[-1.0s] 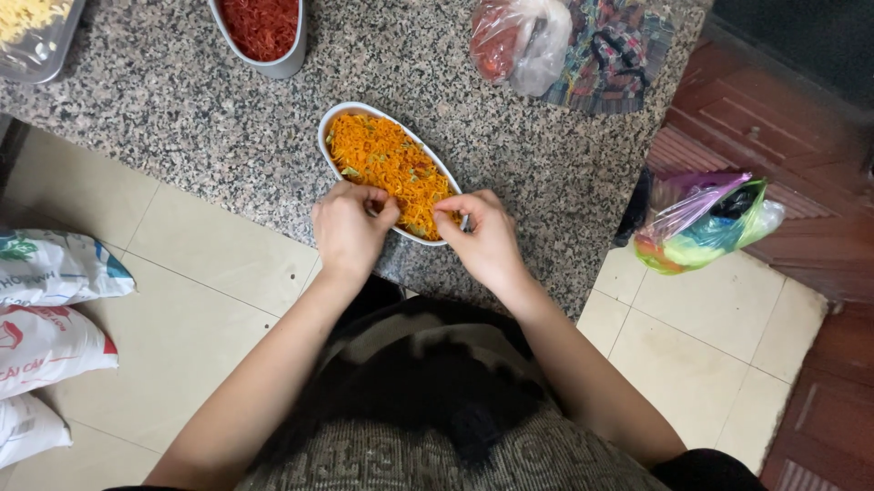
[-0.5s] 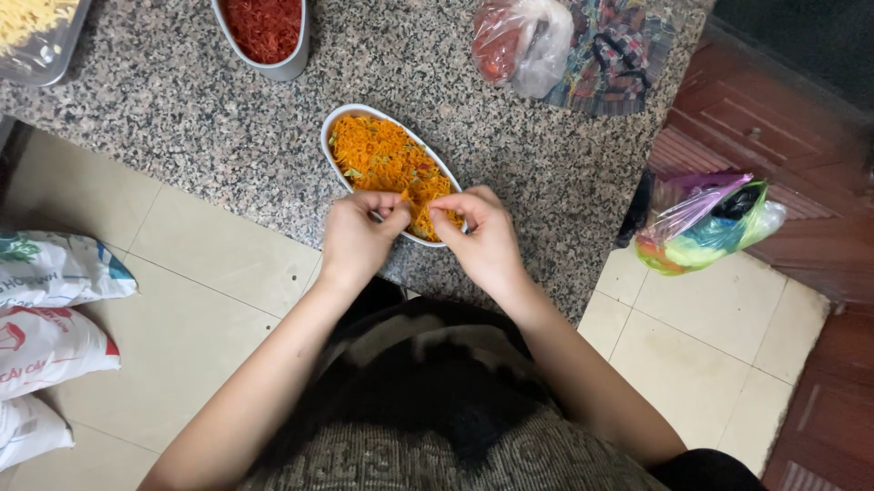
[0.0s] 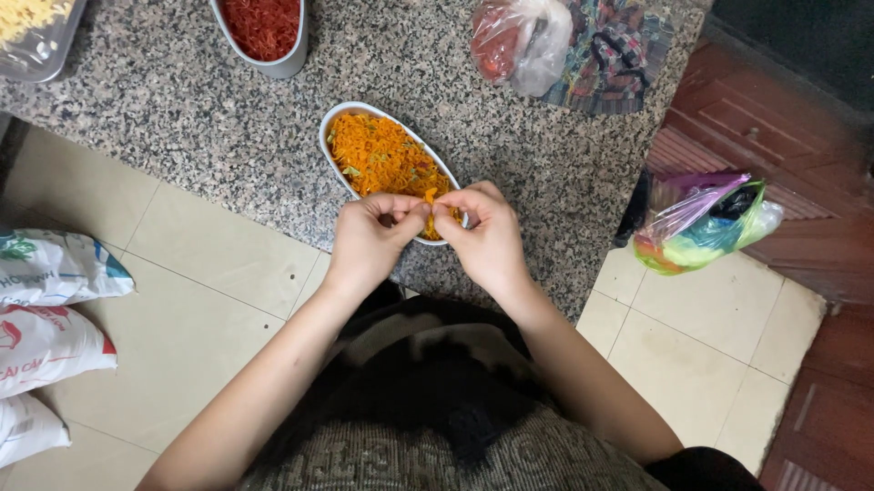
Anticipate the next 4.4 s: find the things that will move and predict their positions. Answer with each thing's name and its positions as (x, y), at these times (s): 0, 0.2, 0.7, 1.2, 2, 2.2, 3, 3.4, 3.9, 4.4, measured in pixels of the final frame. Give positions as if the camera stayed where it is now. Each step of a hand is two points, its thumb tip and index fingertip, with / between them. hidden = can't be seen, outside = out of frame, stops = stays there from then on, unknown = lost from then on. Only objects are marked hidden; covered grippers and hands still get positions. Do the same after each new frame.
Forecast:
clump of shredded carrot: (430, 199) (428, 201) (430, 205) (435, 206) (428, 203) (427, 203) (428, 213) (438, 213) (440, 205) (410, 202)
left hand: (424, 213)/(423, 210) (424, 213)/(421, 214) (423, 218)/(423, 215) (431, 222)/(422, 218) (422, 216)/(424, 215) (422, 218)/(425, 214) (422, 228)/(415, 219) (434, 231)/(425, 219) (439, 222)/(431, 218) (409, 212)/(402, 213)
right hand: (438, 213)/(440, 204) (435, 217)/(439, 209) (439, 214)/(439, 205) (441, 218)/(441, 210) (440, 214)/(441, 204) (437, 215)/(440, 203) (437, 223)/(437, 217) (444, 226)/(445, 213) (447, 219)/(446, 210) (456, 214)/(459, 207)

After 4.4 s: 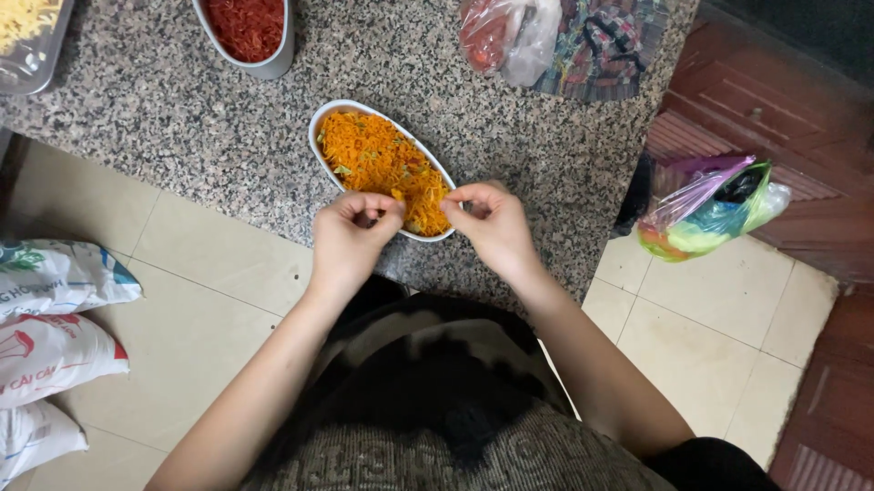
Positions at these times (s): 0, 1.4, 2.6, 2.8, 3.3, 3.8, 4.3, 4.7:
left hand: (398, 209)/(391, 211) (369, 219)/(370, 210) (375, 201)/(374, 197) (391, 206)/(393, 205) (388, 214)/(383, 209) (394, 222)/(389, 214) (389, 224)/(382, 216) (393, 221)/(390, 216)
right hand: (447, 209)/(449, 203) (434, 217)/(443, 186) (405, 189)/(400, 182) (407, 197)/(401, 188) (412, 201)/(407, 194) (424, 203)/(415, 199) (412, 213)/(412, 204) (413, 216)/(412, 204)

